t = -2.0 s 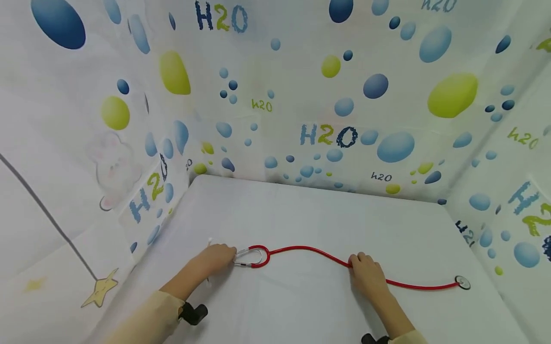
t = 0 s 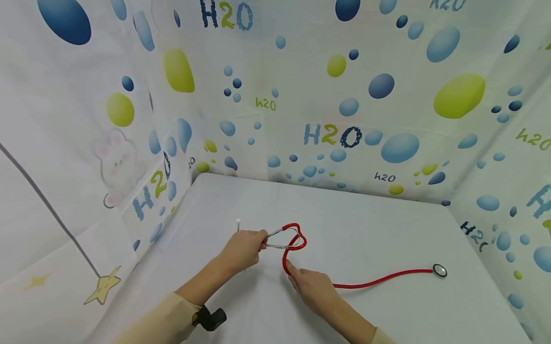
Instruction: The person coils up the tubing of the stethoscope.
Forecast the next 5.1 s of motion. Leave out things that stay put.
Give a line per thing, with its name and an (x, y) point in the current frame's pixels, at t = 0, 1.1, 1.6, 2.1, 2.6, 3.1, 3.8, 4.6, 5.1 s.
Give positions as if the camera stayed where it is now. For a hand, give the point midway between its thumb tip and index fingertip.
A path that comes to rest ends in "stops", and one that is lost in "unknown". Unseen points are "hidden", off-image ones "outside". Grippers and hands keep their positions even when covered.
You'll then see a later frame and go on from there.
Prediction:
red stethoscope: (293, 244) (304, 277) (305, 274) (301, 267) (305, 259) (300, 241) (294, 236) (282, 239) (289, 258)
left hand: (257, 246) (267, 264) (273, 269) (269, 262) (272, 255) (267, 240) (263, 238) (253, 247) (259, 259)
right hand: (280, 273) (298, 269) (296, 260) (289, 253) (294, 254) (294, 265) (293, 272) (295, 284) (299, 263)

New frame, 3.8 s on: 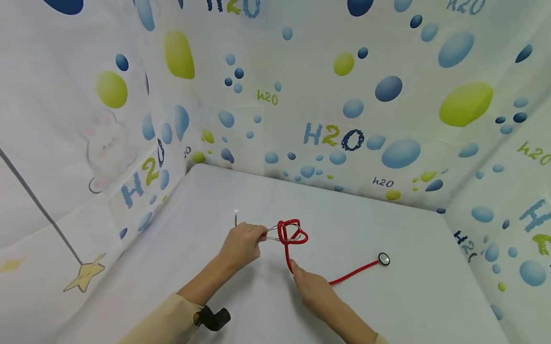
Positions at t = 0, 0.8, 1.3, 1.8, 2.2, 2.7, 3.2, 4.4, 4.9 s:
red stethoscope: (290, 235) (276, 238) (283, 257) (289, 277) (291, 272) (292, 257) (283, 232) (277, 223) (275, 224)
left hand: (258, 235) (246, 244) (253, 257) (262, 268) (264, 263) (263, 251) (254, 231) stops
right hand: (286, 272) (289, 284) (294, 263) (283, 247) (290, 243) (297, 246) (300, 252) (287, 273) (281, 269)

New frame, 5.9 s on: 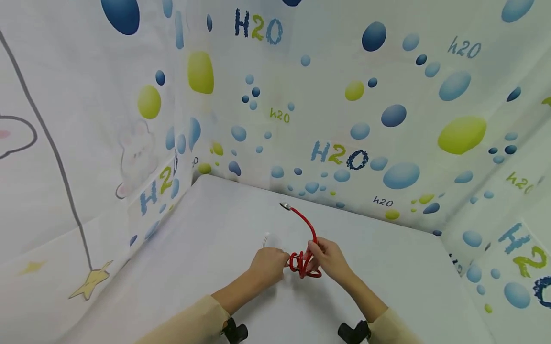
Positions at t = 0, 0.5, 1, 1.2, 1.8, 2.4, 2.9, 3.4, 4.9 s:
red stethoscope: (302, 263) (310, 268) (313, 268) (313, 266) (312, 255) (302, 233) (294, 240) (291, 245) (286, 249)
left hand: (277, 267) (287, 266) (288, 268) (288, 264) (287, 253) (277, 240) (270, 245) (268, 251) (264, 258)
right hand: (300, 248) (296, 229) (296, 245) (302, 246) (309, 247) (303, 249) (290, 275) (285, 272) (286, 256)

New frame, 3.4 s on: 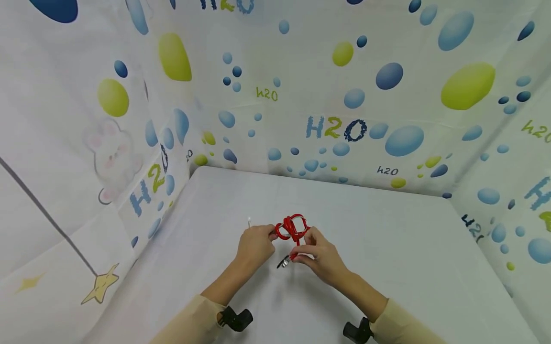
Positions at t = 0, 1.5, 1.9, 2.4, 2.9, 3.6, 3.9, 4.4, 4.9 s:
red stethoscope: (290, 229) (286, 234) (286, 234) (288, 234) (288, 234) (289, 237) (291, 243) (315, 236) (330, 232)
left hand: (268, 238) (264, 246) (263, 246) (266, 246) (267, 247) (268, 248) (270, 245) (295, 236) (308, 230)
right hand: (286, 258) (287, 241) (287, 243) (290, 242) (292, 242) (293, 245) (308, 251) (347, 267) (349, 264)

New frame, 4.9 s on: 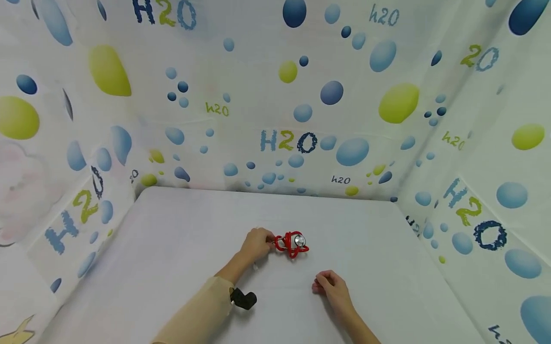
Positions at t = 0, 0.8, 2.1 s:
red stethoscope: (289, 244) (300, 242) (298, 242)
left hand: (268, 244) (279, 240) (273, 240)

